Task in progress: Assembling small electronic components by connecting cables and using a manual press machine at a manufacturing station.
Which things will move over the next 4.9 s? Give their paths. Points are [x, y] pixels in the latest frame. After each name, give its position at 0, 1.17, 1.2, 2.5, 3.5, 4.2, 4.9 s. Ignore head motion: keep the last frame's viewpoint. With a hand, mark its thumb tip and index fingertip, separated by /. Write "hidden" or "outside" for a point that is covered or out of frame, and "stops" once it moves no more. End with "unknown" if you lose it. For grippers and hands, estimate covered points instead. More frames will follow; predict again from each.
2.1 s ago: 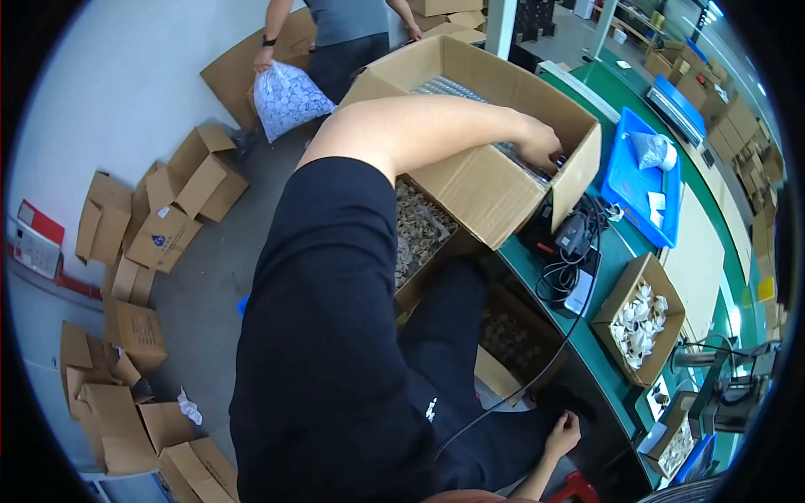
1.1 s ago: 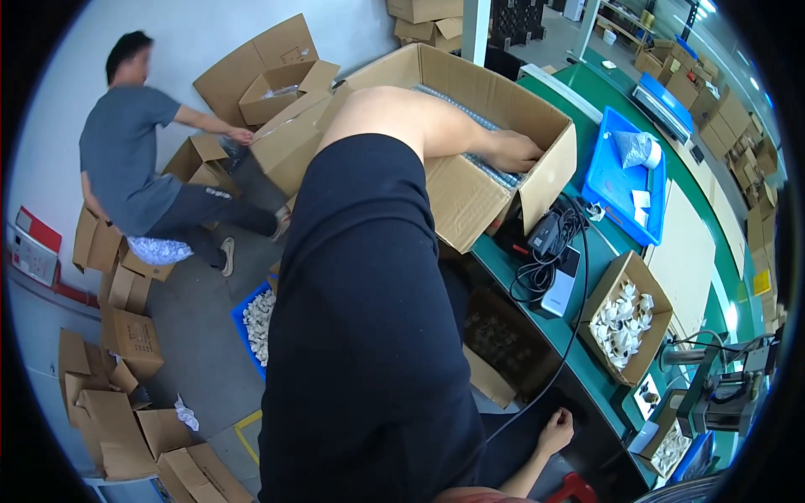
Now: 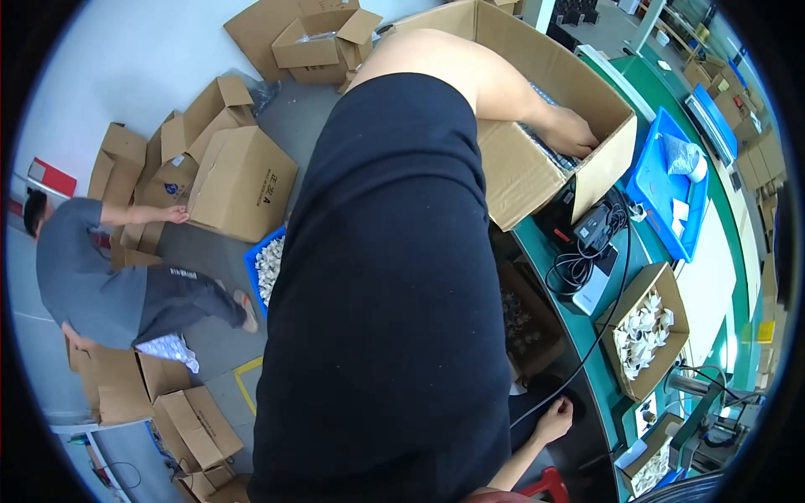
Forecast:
stack of metal sleeves: hidden [610, 90] [611, 85] [439, 240] hidden [461, 239] [474, 249]
left hand: [592, 159]/[590, 154] [616, 85]/[614, 97] [618, 75]/[616, 92] [449, 213]/[459, 233] [515, 246]/[506, 255] [475, 224]/[480, 234] [490, 234]/[492, 245]
right hand: [563, 399]/[563, 399] [561, 406]/[562, 404] [562, 406]/[563, 404] [650, 414]/[652, 417] [653, 385]/[655, 390] [647, 462]/[654, 456] [641, 461]/[644, 460]

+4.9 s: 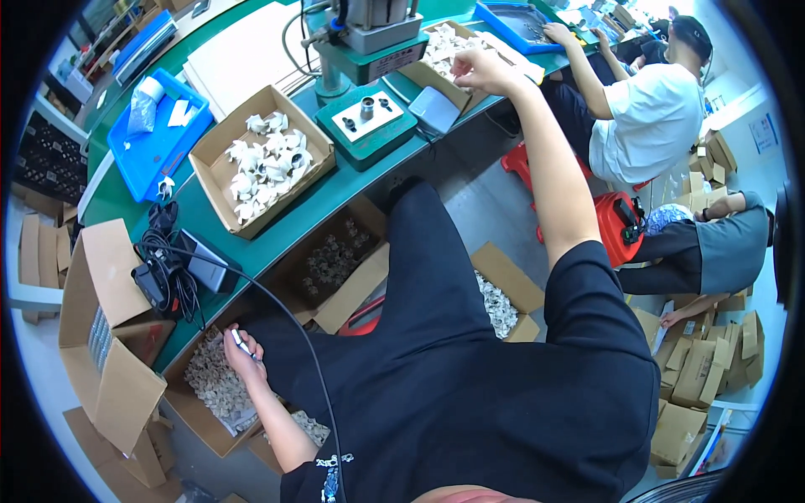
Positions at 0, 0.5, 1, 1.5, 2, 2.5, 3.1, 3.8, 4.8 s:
stack of metal sleeves: [241, 343] [241, 349] [241, 345] [239, 348] [242, 348] [233, 346] [345, 326] [337, 329] [301, 334]
white plastic finned part: hidden [457, 70] [367, 91] [365, 99] [362, 104] [357, 103] [386, 94] hidden hidden
metal sleeve: hidden hidden hidden hidden hidden hidden hidden [345, 306] [375, 92]
left hand: [224, 331]/[235, 325] [223, 337]/[234, 330] [224, 335]/[235, 327] [225, 339]/[234, 331] [226, 336]/[235, 328] [218, 329]/[227, 337] [333, 315]/[351, 313] [322, 303]/[344, 308] [297, 311]/[308, 314]
right hand: [457, 80]/[457, 75] [462, 73]/[459, 66] [382, 96]/[383, 82] [380, 102]/[374, 92] [385, 98]/[377, 89] [378, 99]/[367, 81] [379, 103]/[386, 87] [344, 313]/[336, 305] [353, 104]/[357, 92]

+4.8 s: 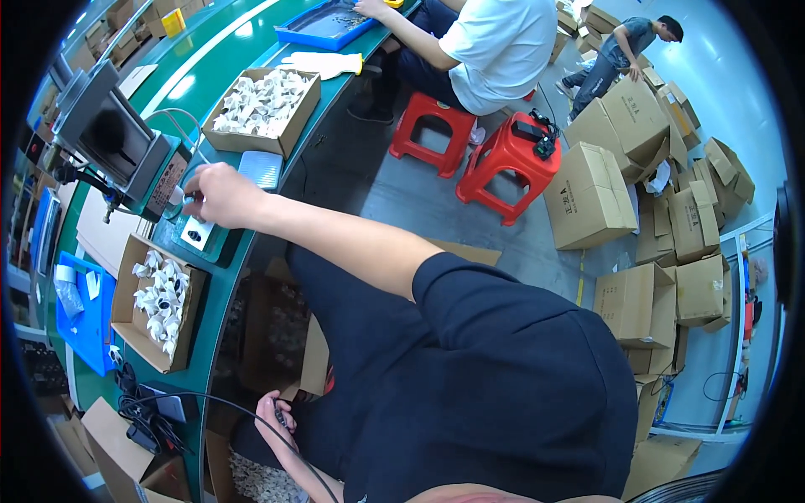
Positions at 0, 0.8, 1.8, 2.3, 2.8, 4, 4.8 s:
stack of metal sleeves: [279, 414] [254, 450] [256, 449] [255, 448] [255, 449] [256, 449] [267, 409]
metal sleeve: [191, 197] [196, 209] [194, 217] [194, 217] [194, 217] [194, 217] hidden
left hand: [263, 397]/[276, 394] [235, 444]/[244, 435] [238, 445]/[247, 435] [238, 444]/[246, 434] [237, 446]/[245, 435] [240, 447]/[249, 436] [252, 408]/[263, 399]
right hand: [190, 213]/[189, 198] [205, 212]/[215, 199] [267, 120]/[270, 114] [204, 181]/[206, 176] [203, 174]/[203, 170] [220, 161]/[213, 147] [208, 200]/[203, 183]

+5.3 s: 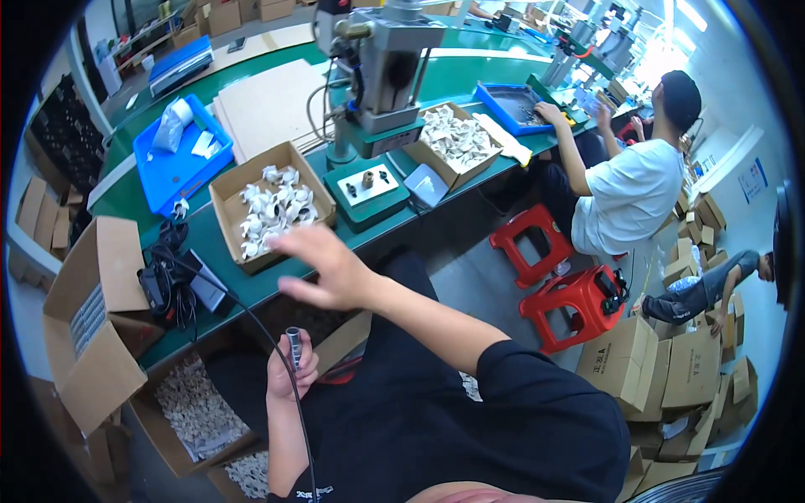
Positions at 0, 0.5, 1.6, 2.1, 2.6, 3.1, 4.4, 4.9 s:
metal sleeve: hidden [364, 196] [371, 172] stops
left hand: [278, 332]/[303, 339] [310, 333]/[325, 338] [216, 347]/[225, 349] [211, 351]/[220, 352] [213, 351]/[222, 354] [214, 351]/[223, 352] [215, 353]/[224, 364] [220, 345]/[229, 356]
right hand: [287, 287]/[274, 241] [361, 203]/[365, 187] [364, 173]/[374, 162] [433, 148]/[427, 139] [450, 157]/[444, 150] [398, 151]/[401, 138] [395, 157]/[398, 157] [394, 156]/[399, 150]

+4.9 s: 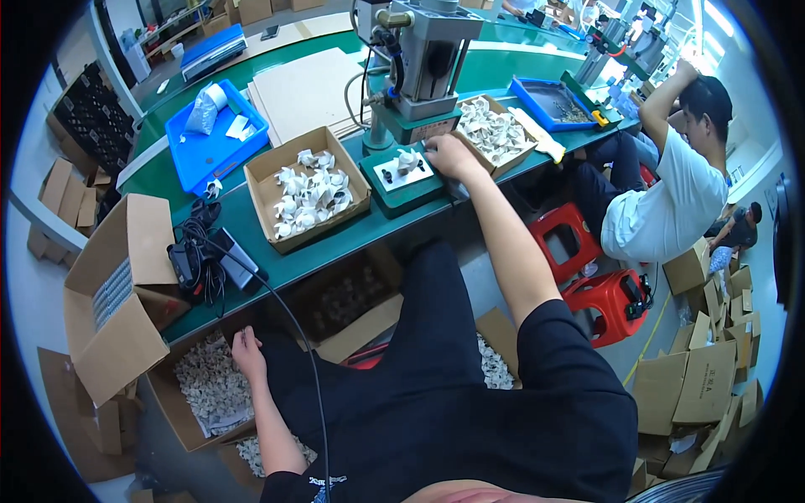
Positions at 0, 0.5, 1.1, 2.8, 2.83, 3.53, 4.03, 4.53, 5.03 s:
metal sleeve: hidden hidden hidden [423, 185] [426, 172] [406, 171] stops
white plastic finned part: hidden hidden hidden hidden hidden [440, 162] [413, 156] [414, 162] [421, 164]
left hand: [246, 327]/[253, 339] [242, 334]/[251, 342] [245, 326]/[254, 339] [329, 317]/[341, 327] [320, 319]/[332, 327] [262, 318]/[277, 320] [263, 322]/[278, 322] [266, 319]/[280, 319] [271, 311]/[285, 314]
right hand: [426, 149]/[431, 144] [438, 137]/[435, 140] [400, 173]/[418, 164] [411, 206]/[415, 195] [413, 194]/[419, 182] [426, 161]/[427, 150] [417, 154]/[416, 157] [413, 151]/[411, 155] [432, 153]/[428, 158]

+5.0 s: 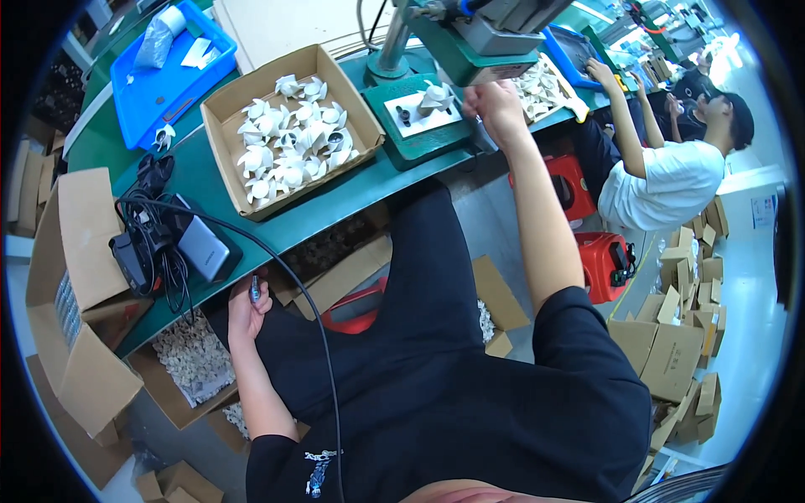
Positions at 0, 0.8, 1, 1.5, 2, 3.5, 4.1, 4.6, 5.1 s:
stack of metal sleeves: [255, 289] [275, 303] [311, 293] [353, 301] hidden [215, 313] stops
white plastic finned part: [435, 97] [386, 160] hidden hidden hidden hidden hidden hidden hidden
metal sleeve: hidden hidden hidden [371, 285] [426, 104] stops
left hand: [245, 273]/[261, 273] [266, 293]/[280, 286] [301, 286]/[318, 279] [343, 281]/[366, 282] [228, 300]/[237, 294] [203, 306]/[214, 306] [202, 306]/[211, 305] [199, 307]/[205, 302] [200, 309]/[211, 307]
right hand: [452, 86]/[445, 90] [395, 152]/[409, 126] [300, 175]/[298, 134] [371, 276]/[360, 261] [420, 105]/[429, 98] [493, 73]/[496, 69] [493, 65]/[498, 61] [524, 47]/[522, 49] [478, 74]/[472, 72]

